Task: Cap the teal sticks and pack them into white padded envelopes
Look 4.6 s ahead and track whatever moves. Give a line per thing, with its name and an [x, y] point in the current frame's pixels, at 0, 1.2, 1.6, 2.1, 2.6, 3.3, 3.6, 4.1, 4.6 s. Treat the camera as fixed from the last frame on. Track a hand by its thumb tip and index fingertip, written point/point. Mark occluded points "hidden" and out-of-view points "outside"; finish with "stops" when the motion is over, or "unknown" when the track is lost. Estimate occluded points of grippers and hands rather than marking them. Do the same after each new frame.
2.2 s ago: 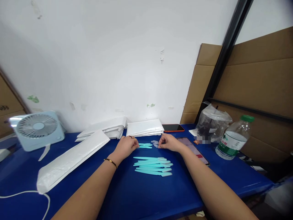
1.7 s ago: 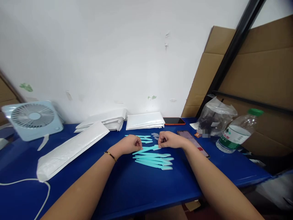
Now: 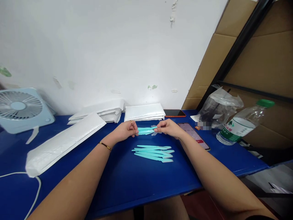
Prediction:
teal stick: [154, 147] [154, 147] [154, 147] [140, 144] hidden hidden hidden hidden hidden
teal stick: hidden hidden hidden [135, 155] [174, 179] [145, 136] [137, 135] hidden hidden
teal stick: hidden hidden hidden hidden hidden [136, 146] [136, 146] [136, 146] [145, 144]
left hand: [138, 132]/[136, 131] [138, 133]/[141, 129] [139, 133]/[141, 129] [143, 140]/[142, 138] [153, 163]/[152, 146] [139, 136]/[137, 138] [135, 139]/[134, 135] [136, 136]/[134, 137] [140, 144]/[137, 144]
right hand: [156, 130]/[157, 130] [160, 139]/[156, 127] [161, 136]/[159, 131] [151, 146]/[151, 144] [189, 159]/[180, 154] [157, 137]/[157, 136] [158, 133]/[159, 131] [155, 136]/[157, 135] [157, 145]/[158, 143]

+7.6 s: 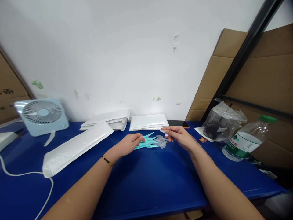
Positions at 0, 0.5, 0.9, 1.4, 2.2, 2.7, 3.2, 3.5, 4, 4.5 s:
teal stick: hidden hidden hidden hidden [150, 151] [150, 151] [149, 147] stops
left hand: [143, 137]/[143, 143] [144, 138]/[143, 140] [147, 136]/[145, 127] [155, 164]/[152, 148] [141, 143]/[144, 143] [146, 144]/[148, 141] [144, 146]/[142, 148] [143, 145]/[142, 147] stops
right hand: [166, 131]/[162, 130] [161, 133]/[160, 137] [164, 132]/[162, 133] [156, 136]/[155, 134] [165, 140]/[163, 139] [159, 142]/[156, 141] [164, 147]/[164, 147] [162, 145]/[163, 146] [159, 145]/[160, 146] [158, 145]/[159, 145]

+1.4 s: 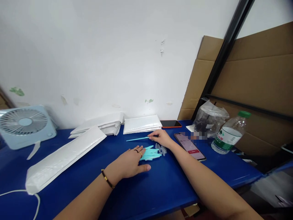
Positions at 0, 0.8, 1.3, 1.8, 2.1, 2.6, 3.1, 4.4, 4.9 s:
teal stick: hidden [145, 153] [145, 153] [144, 149] [144, 148] [144, 147] [143, 147] [141, 143] hidden
left hand: [150, 166]/[147, 150] [136, 146]/[139, 146] [141, 146]/[143, 144] [138, 149]/[137, 151] [138, 148]/[137, 150] [136, 147]/[136, 148] [137, 147]/[136, 148] [138, 144]/[138, 144] [141, 152]/[140, 154]
right hand: [151, 137]/[149, 135] [159, 140]/[157, 140] [153, 144]/[151, 143] [158, 147]/[158, 148] [157, 146]/[157, 147] [154, 147]/[155, 147] [153, 146]/[154, 147] [154, 142]/[155, 143] [161, 144]/[161, 144]

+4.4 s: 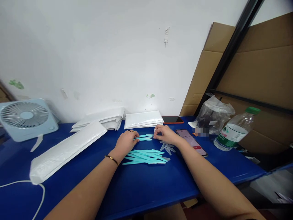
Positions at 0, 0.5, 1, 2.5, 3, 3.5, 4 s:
teal stick: hidden [147, 148] [144, 134] [147, 137] [148, 137] hidden hidden
teal stick: hidden hidden [148, 153] [148, 153] [148, 153] [148, 153] [150, 144]
clear plastic cap: hidden hidden [155, 128] [159, 136] [159, 136] hidden hidden
left hand: [138, 139]/[138, 139] [142, 147]/[140, 149] [138, 135]/[137, 138] [138, 140]/[136, 141] [138, 139]/[137, 141] [144, 150]/[144, 147] [141, 144]/[140, 146]
right hand: [155, 138]/[156, 138] [162, 140]/[162, 140] [159, 131]/[157, 130] [161, 137]/[159, 136] [160, 137]/[158, 136] [165, 134]/[160, 133] [165, 135]/[160, 132]

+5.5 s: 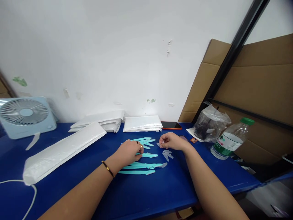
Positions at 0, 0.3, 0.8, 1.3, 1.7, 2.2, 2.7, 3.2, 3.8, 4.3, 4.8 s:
teal stick: [146, 155] [147, 144] [145, 140] [146, 141] [145, 141] hidden hidden hidden hidden hidden hidden
teal stick: hidden [142, 153] [142, 153] [142, 153] [142, 153] [146, 151] [145, 141] [145, 142] hidden hidden hidden
teal stick: hidden hidden hidden hidden hidden hidden [135, 167] [135, 167] [144, 153] [145, 141] [146, 141]
clear plastic cap: hidden hidden hidden hidden hidden [165, 160] [165, 160] [165, 160] [161, 150] [154, 136] [153, 139]
clear plastic cap: hidden hidden hidden hidden hidden [165, 147] [157, 136] [152, 142] hidden hidden hidden
clear plastic cap: [158, 144] [159, 145] [158, 137] [154, 139] [153, 140] hidden hidden hidden hidden hidden hidden
left hand: [142, 156]/[141, 156] [140, 147]/[139, 149] [139, 141]/[139, 144] [139, 140]/[138, 144] [139, 142]/[139, 142] [143, 158]/[141, 159] [139, 139]/[137, 146] [140, 140]/[139, 146] [139, 159]/[139, 160] [142, 144]/[140, 146] [142, 146]/[141, 146]
right hand: [160, 147]/[160, 146] [161, 147]/[160, 146] [160, 139]/[159, 139] [158, 137]/[156, 140] [157, 140]/[154, 141] [168, 150]/[165, 148] [163, 137]/[162, 135] [156, 142]/[155, 141] [163, 155]/[161, 152] [158, 136]/[160, 135] [157, 142]/[157, 140]

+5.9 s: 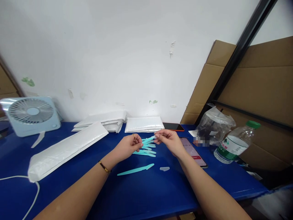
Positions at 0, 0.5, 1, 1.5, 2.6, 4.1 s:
teal stick: [136, 170] [136, 170] [146, 152] [146, 149] hidden hidden
clear plastic cap: [165, 169] [165, 169] [156, 151] [155, 149] hidden hidden
bunch of teal sticks: hidden hidden hidden hidden [145, 150] [159, 188]
left hand: [144, 145]/[141, 145] [143, 162]/[141, 154] [136, 157]/[136, 159] [137, 151]/[138, 153] [141, 155]/[142, 151] [151, 164]/[149, 166]
right hand: [157, 136]/[155, 135] [161, 159]/[159, 154] [159, 153]/[159, 153] [157, 151]/[156, 151] [150, 156]/[147, 150] [149, 195]/[151, 194]

